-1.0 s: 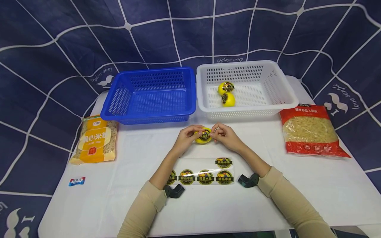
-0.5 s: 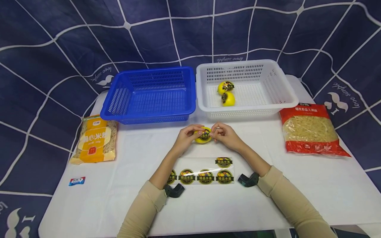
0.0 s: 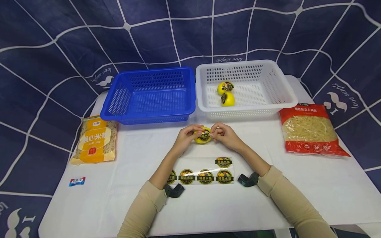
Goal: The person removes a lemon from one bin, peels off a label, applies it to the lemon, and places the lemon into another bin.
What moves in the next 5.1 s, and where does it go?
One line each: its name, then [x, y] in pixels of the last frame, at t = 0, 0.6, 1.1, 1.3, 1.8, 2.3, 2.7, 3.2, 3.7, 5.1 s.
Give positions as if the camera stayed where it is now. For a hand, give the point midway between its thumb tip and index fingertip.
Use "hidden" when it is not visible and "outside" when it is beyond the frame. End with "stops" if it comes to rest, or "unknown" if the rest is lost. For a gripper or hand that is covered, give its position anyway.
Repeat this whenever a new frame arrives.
yellow lemon with a black and gold label: [202, 136] [202, 135] [202, 134] [201, 134] [201, 136] [199, 136] [201, 104] [233, 73] [240, 85] [238, 98]
left hand: [200, 132] [203, 136] [201, 136] [201, 136] [200, 138] [199, 138] [200, 103] [233, 71] [241, 84] [237, 95]
right hand: [209, 135] [210, 135] [219, 125] [231, 118] [259, 106] [262, 107] stops

